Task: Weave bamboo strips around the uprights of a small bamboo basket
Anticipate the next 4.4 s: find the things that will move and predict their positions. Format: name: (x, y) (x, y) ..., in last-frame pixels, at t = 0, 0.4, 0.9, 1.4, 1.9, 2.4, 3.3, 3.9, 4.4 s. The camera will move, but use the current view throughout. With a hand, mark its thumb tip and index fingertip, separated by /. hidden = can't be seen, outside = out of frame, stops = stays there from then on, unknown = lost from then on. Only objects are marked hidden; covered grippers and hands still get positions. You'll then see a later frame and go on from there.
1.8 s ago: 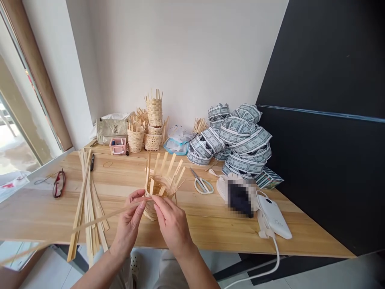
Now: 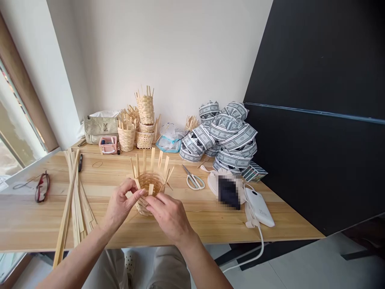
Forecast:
long thin bamboo weaving strip: (111, 210) (120, 187) (115, 168) (100, 179) (106, 183) (100, 194) (102, 222) (97, 240) (105, 194)
left hand: (144, 188)/(137, 195) (136, 185)/(139, 189) (141, 193)/(139, 188) (135, 184)/(135, 188) (141, 184)/(139, 189) (144, 189)/(150, 192) (131, 201)/(134, 200) (147, 201)/(145, 198) (135, 193)/(138, 195)
right hand: (147, 203)/(145, 204) (145, 202)/(148, 212) (152, 195)/(151, 202) (158, 200)/(152, 191) (159, 184)/(158, 175) (165, 185)/(157, 178) (153, 202)/(157, 209) (149, 205)/(154, 211) (152, 204)/(155, 214)

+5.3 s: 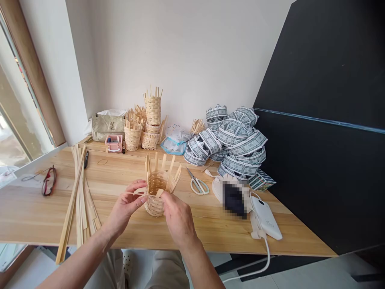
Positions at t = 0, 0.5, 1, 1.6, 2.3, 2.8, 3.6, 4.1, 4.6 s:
small unfinished bamboo basket: (156, 193) (160, 189) (153, 195) (150, 197) (150, 199) (145, 200) (148, 195) (180, 213) (208, 243)
long thin bamboo weaving strip: (128, 193) (133, 189) (131, 185) (131, 178) (139, 175) (126, 173) (102, 180) (126, 202) (150, 229)
white-handled scissors: (197, 184) (197, 184) (197, 184) (197, 184) (197, 184) (197, 184) (199, 185) (203, 204) (213, 247)
left hand: (147, 194)/(146, 184) (151, 190)/(151, 168) (154, 185)/(155, 168) (156, 186)/(159, 170) (155, 184)/(152, 169) (153, 182)/(144, 184) (141, 176)/(134, 188) (168, 192)/(160, 205) (202, 219)/(190, 231)
right hand: (168, 200)/(158, 201) (171, 192)/(165, 196) (170, 182)/(168, 191) (160, 185)/(161, 191) (161, 181)/(162, 189) (157, 178)/(156, 182) (198, 184)/(200, 184) unknown

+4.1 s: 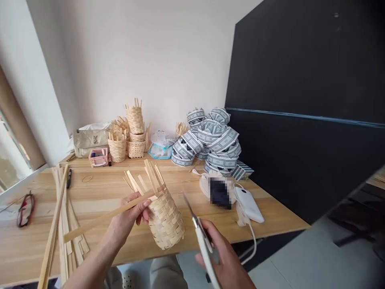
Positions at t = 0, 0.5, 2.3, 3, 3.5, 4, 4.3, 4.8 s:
small unfinished bamboo basket: (164, 217) (191, 240) (135, 205) (129, 213) (125, 212) (130, 206) (131, 205) (133, 203)
long thin bamboo weaving strip: (109, 215) (134, 238) (86, 221) (80, 227) (77, 233) (74, 259) (91, 236) (85, 233)
white-handled scissors: (190, 205) (197, 243) (213, 245) (194, 205) stops
left hand: (151, 198)/(145, 213) (184, 218)/(175, 233) (132, 198)/(127, 206) (125, 209)/(124, 217) (125, 210)/(121, 217) (126, 209)/(120, 219) (126, 210)/(119, 221) (126, 223)/(126, 222)

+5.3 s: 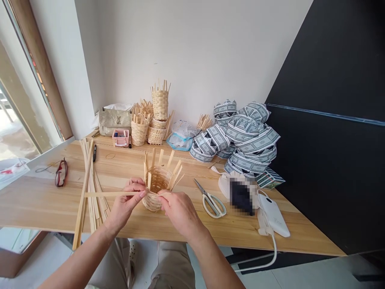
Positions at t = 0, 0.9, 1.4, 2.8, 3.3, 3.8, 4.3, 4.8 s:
small unfinished bamboo basket: (157, 188) (166, 187) (166, 189) (176, 189) (177, 188) (176, 190) (181, 188) (181, 188)
long thin bamboo weaving strip: (115, 193) (126, 199) (128, 192) (147, 181) (146, 185) (146, 185) (143, 190) (147, 197)
left hand: (145, 191)/(146, 193) (152, 192)/(160, 185) (156, 190)/(166, 188) (172, 187)/(170, 177) (172, 187)/(171, 187) (174, 187)/(169, 174) (174, 186)/(172, 171) (174, 193)/(180, 190)
right hand: (160, 196)/(156, 204) (176, 184)/(175, 174) (176, 188)/(175, 174) (191, 191)/(187, 197) (189, 192)/(182, 197) (188, 193)/(181, 194) (189, 193)/(177, 189) (187, 194)/(181, 197)

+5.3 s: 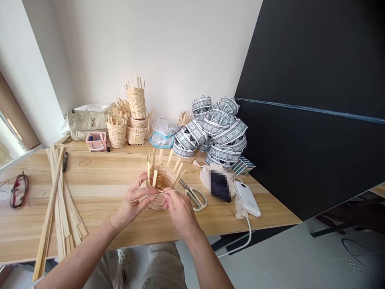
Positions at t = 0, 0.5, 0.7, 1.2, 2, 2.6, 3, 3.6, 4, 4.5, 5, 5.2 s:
small unfinished bamboo basket: (159, 187) (161, 185) (162, 185) (161, 186) (168, 185) (165, 190) (164, 187) (168, 187) (163, 190) (151, 194) stops
long thin bamboo weaving strip: (126, 202) (121, 204) (121, 202) (124, 186) (129, 199) (131, 184) (121, 185) (128, 183) (126, 189) (111, 192) (118, 202) (117, 196)
left hand: (154, 195)/(159, 194) (154, 194)/(162, 194) (155, 192)/(160, 194) (155, 186)/(155, 186) (163, 187)/(168, 189) (162, 184)/(163, 186) (157, 186)/(155, 188) (157, 182)/(154, 167) (160, 190)/(155, 175) (148, 191)/(144, 183) (149, 196)/(145, 189) (149, 195)/(143, 196)
right hand: (167, 194)/(159, 197) (166, 196)/(156, 191) (167, 194)/(158, 194) (169, 191)/(161, 194) (170, 187)/(168, 195) (174, 190)/(166, 187) (168, 192)/(162, 195) (178, 186)/(182, 172) (178, 186)/(174, 171) (174, 186)/(168, 178) (156, 194)/(150, 197) (158, 194)/(153, 205)

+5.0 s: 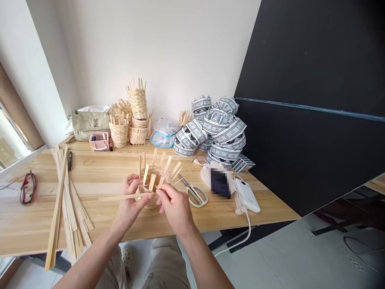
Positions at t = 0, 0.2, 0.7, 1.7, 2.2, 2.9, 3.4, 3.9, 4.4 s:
small unfinished bamboo basket: (153, 188) (153, 188) (155, 188) (158, 185) (158, 185) (160, 183) (160, 184) (161, 180) (161, 179)
long thin bamboo weaving strip: (123, 197) (122, 191) (128, 192) (129, 214) (134, 199) (134, 189) (136, 190) (135, 177) (136, 174)
left hand: (152, 191)/(148, 186) (153, 191)/(146, 192) (155, 191)/(148, 192) (152, 188)/(151, 180) (147, 181)/(143, 170) (153, 184)/(151, 177) (154, 183)/(150, 187) (156, 190)/(152, 192) (153, 179)/(147, 175)
right hand: (159, 190)/(153, 193) (161, 190)/(156, 200) (166, 190)/(160, 198) (160, 196)/(155, 200) (161, 192)/(156, 197) (163, 192)/(158, 197) (163, 193)/(158, 198) (163, 190)/(156, 194) (164, 186)/(157, 190)

